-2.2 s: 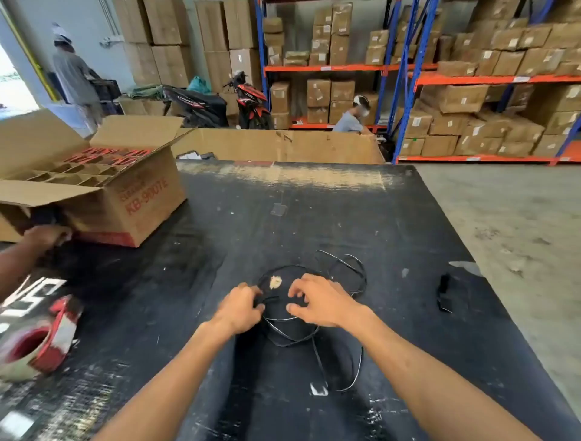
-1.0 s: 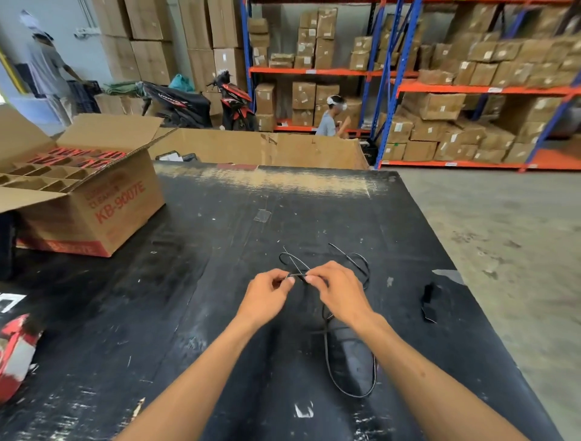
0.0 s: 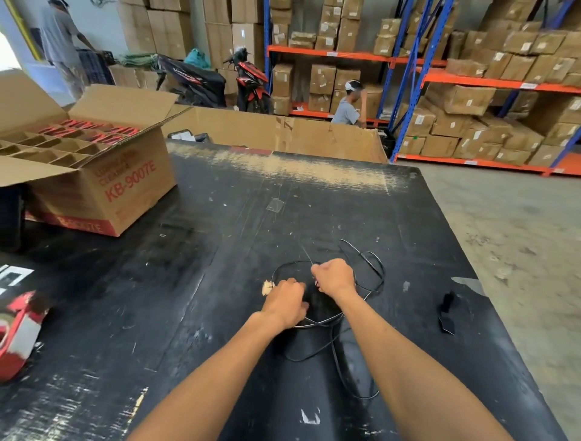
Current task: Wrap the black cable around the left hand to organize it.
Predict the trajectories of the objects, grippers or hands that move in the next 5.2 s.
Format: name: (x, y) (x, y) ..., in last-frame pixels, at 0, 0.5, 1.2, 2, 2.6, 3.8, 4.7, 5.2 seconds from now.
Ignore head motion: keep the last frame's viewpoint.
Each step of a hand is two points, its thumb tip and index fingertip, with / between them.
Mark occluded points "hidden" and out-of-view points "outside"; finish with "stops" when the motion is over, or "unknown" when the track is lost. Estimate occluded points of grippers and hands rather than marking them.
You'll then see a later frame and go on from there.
black cable: (327, 314) (327, 315) (329, 312) (312, 266) (344, 250) (320, 255) (305, 247) (329, 270)
left hand: (304, 300)/(300, 291) (315, 213)/(324, 220) (283, 159)/(335, 172) (249, 142)/(289, 155) (282, 144)/(316, 150) (302, 141)/(343, 143) (269, 144)/(300, 140) (336, 214)/(368, 239)
right hand: (315, 271)/(313, 279) (320, 259)/(322, 256) (314, 280)/(302, 294) (309, 258)/(297, 274) (348, 247)/(339, 277) (318, 267)/(304, 278) (316, 275)/(298, 269) (343, 225)/(359, 240)

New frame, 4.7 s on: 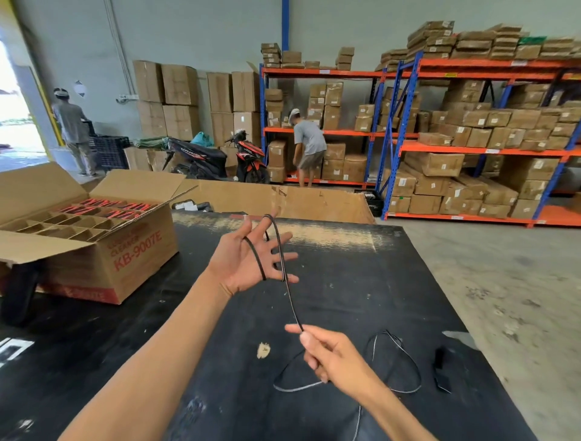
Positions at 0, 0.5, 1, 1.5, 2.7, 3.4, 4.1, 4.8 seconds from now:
black cable: (292, 305) (315, 325) (280, 263) (309, 271) (293, 263) (297, 273) (282, 269) (302, 322)
left hand: (259, 217)/(285, 213) (316, 273)/(346, 294) (255, 221)/(281, 226) (298, 219)/(334, 222) (273, 212)/(302, 211) (289, 229)/(320, 236) (262, 228)/(290, 232) (309, 270)/(343, 291)
right hand: (304, 331)/(287, 325) (326, 283)/(341, 296) (310, 290)/(295, 295) (317, 309)/(319, 331) (321, 293)/(319, 315) (309, 293)/(324, 321) (302, 294)/(286, 304) (319, 275)/(329, 293)

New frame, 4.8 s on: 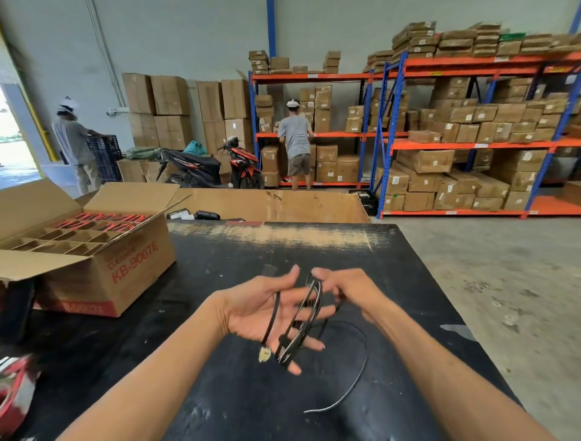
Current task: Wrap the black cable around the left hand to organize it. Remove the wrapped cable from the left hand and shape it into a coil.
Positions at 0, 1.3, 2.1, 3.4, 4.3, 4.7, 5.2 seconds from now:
black cable: (300, 323) (293, 324) (285, 281) (281, 275) (288, 300) (293, 309) (301, 318)
left hand: (304, 271)/(339, 290) (301, 275)/(325, 296) (277, 238)/(309, 244) (264, 236)/(302, 243) (268, 256)/(271, 292) (267, 261)/(281, 300) (283, 290)/(295, 313)
right hand: (314, 276)/(325, 293) (319, 249)/(324, 267) (295, 314)/(301, 332) (309, 312)/(308, 318) (305, 290)/(293, 289) (304, 292)/(296, 304) (318, 283)/(302, 308)

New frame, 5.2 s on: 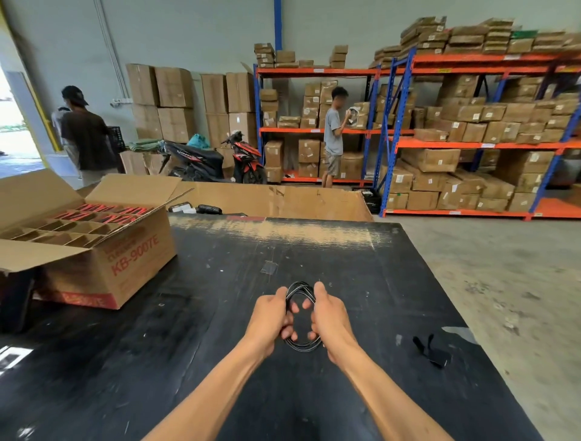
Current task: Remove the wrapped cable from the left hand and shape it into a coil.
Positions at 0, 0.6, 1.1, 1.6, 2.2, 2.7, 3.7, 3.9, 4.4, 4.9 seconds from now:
black cable: (301, 316) (303, 329) (301, 336) (299, 332) (308, 339) (316, 347) (310, 326) (310, 325) (307, 343) (311, 343)
left hand: (283, 288)/(295, 311) (289, 294)/(296, 319) (295, 305)/(284, 331) (287, 304)/(281, 325) (294, 305)/(301, 331) (311, 309)/(318, 304) (291, 300)/(305, 296) (297, 300)/(303, 296) (293, 313)/(301, 317) (314, 316)/(320, 316)
right hand: (319, 282)/(302, 307) (314, 304)/(303, 311) (315, 309)/(302, 317) (309, 304)/(298, 314) (321, 303)/(306, 321) (325, 299)/(311, 324) (322, 308)/(316, 298) (319, 308)/(315, 293) (314, 319)/(302, 315) (321, 314)/(309, 312)

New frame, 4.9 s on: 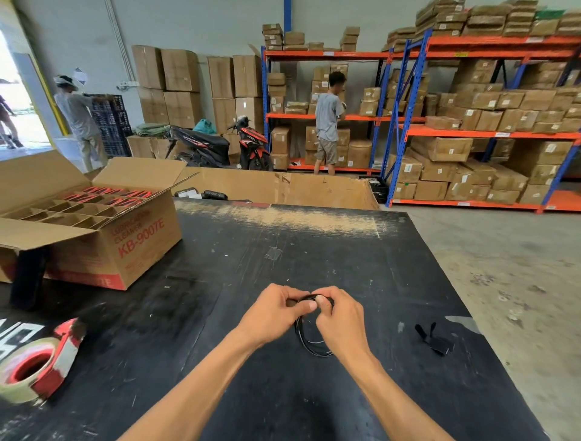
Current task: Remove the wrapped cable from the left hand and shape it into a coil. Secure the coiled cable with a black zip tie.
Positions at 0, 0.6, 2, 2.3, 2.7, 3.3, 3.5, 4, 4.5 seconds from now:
black cable: (312, 327) (317, 332) (358, 333) (357, 332) (351, 314) (357, 299) (353, 299) (346, 304) (340, 308)
black tie with white label: (429, 341) (429, 341) (419, 330) (405, 318) (359, 298) (355, 274) (350, 280) (343, 281) (338, 285)
left hand: (316, 301)/(322, 301) (306, 307)/(311, 302) (347, 309)/(353, 311) (344, 309)/(352, 310) (335, 290)/(347, 290) (345, 280)/(352, 277) (342, 282)/(346, 279) (339, 288)/(341, 284) (335, 296)/(337, 291)
right hand: (323, 299)/(312, 297) (323, 305)/(316, 301) (435, 342)/(414, 324) (405, 313)/(403, 309) (369, 303)/(363, 301) (360, 292)/(356, 289) (353, 297)/(350, 289) (350, 304)/(343, 295) (346, 309)/(340, 297)

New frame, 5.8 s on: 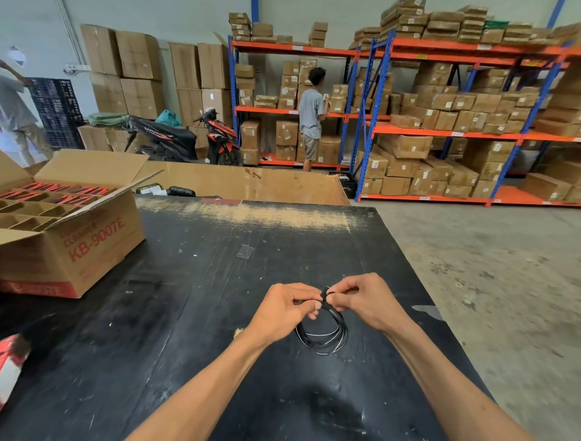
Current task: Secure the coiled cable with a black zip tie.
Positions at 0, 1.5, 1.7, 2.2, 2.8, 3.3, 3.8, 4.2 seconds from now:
black cable: (321, 327) (309, 296) (316, 291) (323, 300) (330, 313) (331, 314) (331, 313) (325, 301)
black tie with white label: (325, 296) (305, 266) (318, 268) (329, 299) (341, 343) (337, 339) (340, 337) (339, 321)
black tie: (406, 326) (406, 326) (406, 326) (406, 326) hidden hidden (399, 332) (338, 295)
left hand: (316, 304)/(323, 303) (299, 268)/(301, 272) (308, 270)/(297, 259) (309, 302)/(312, 302) (322, 293)/(331, 287) (327, 298)/(327, 291) (326, 298)/(324, 297) (317, 287)/(315, 287)
right hand: (329, 300)/(329, 297) (311, 291)/(324, 273) (322, 290)/(322, 288) (331, 283)/(327, 293) (347, 296)/(336, 286) (391, 303)/(383, 294) (407, 320)/(403, 319) (349, 295)/(353, 303)

